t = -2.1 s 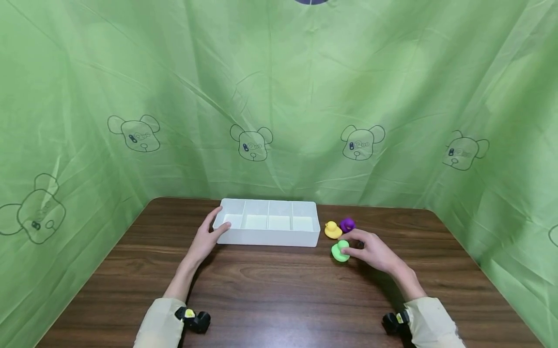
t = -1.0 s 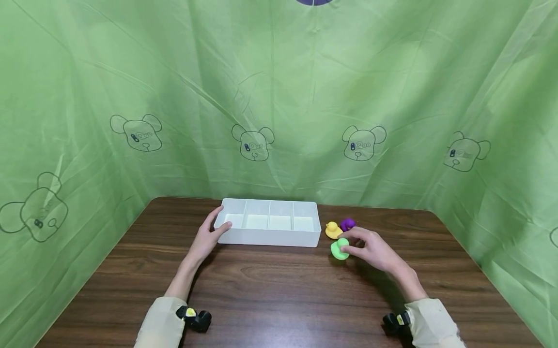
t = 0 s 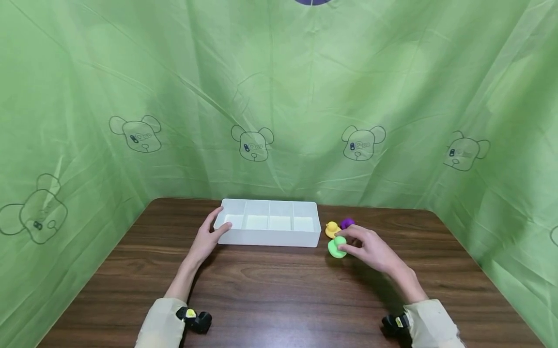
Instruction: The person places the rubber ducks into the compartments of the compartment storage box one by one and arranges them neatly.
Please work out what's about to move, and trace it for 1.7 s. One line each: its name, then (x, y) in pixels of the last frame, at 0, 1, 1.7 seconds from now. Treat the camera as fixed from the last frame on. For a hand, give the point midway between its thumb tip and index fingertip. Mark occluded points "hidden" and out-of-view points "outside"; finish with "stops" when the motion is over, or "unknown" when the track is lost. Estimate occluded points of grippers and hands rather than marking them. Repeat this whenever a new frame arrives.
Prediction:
green rubber duck: (337, 247) (322, 243) (309, 237)
right hand: (337, 245) (320, 240) (306, 234)

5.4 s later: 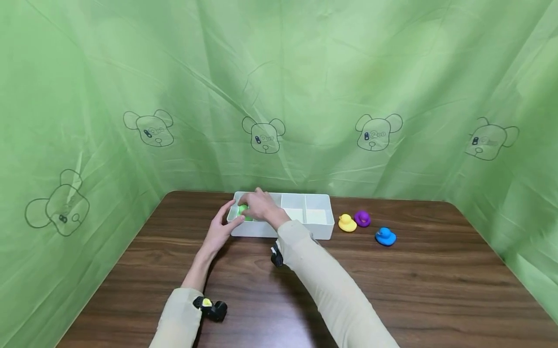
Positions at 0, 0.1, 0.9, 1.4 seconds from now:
right hand: (236, 210) (237, 211) (244, 204) (258, 201)

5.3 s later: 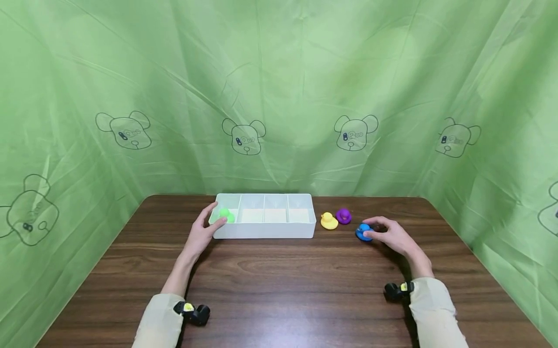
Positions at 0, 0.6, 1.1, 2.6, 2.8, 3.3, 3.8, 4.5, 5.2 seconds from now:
blue rubber duck: (364, 232) (363, 232) (363, 231) (353, 227) (352, 226) (348, 226) (345, 226) (338, 225) (328, 225)
right hand: (365, 228) (363, 229) (363, 228) (351, 225) (350, 224) (347, 224) (344, 224) (337, 224) (326, 224)

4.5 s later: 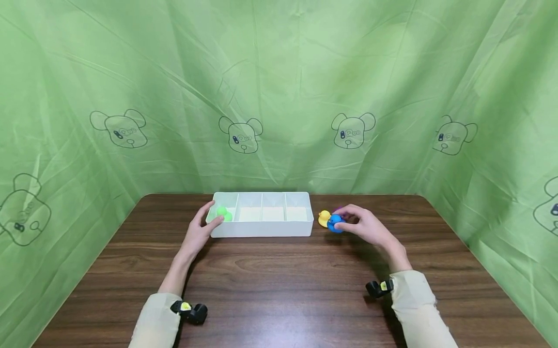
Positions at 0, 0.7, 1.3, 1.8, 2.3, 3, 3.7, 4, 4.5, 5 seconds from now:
blue rubber duck: (336, 223) (326, 224) (316, 220) (304, 212) (288, 211) (266, 206) (255, 201) (252, 205) (248, 205) (246, 208)
right hand: (334, 222) (323, 222) (314, 219) (302, 212) (284, 209) (262, 205) (250, 201) (246, 204) (242, 205) (239, 209)

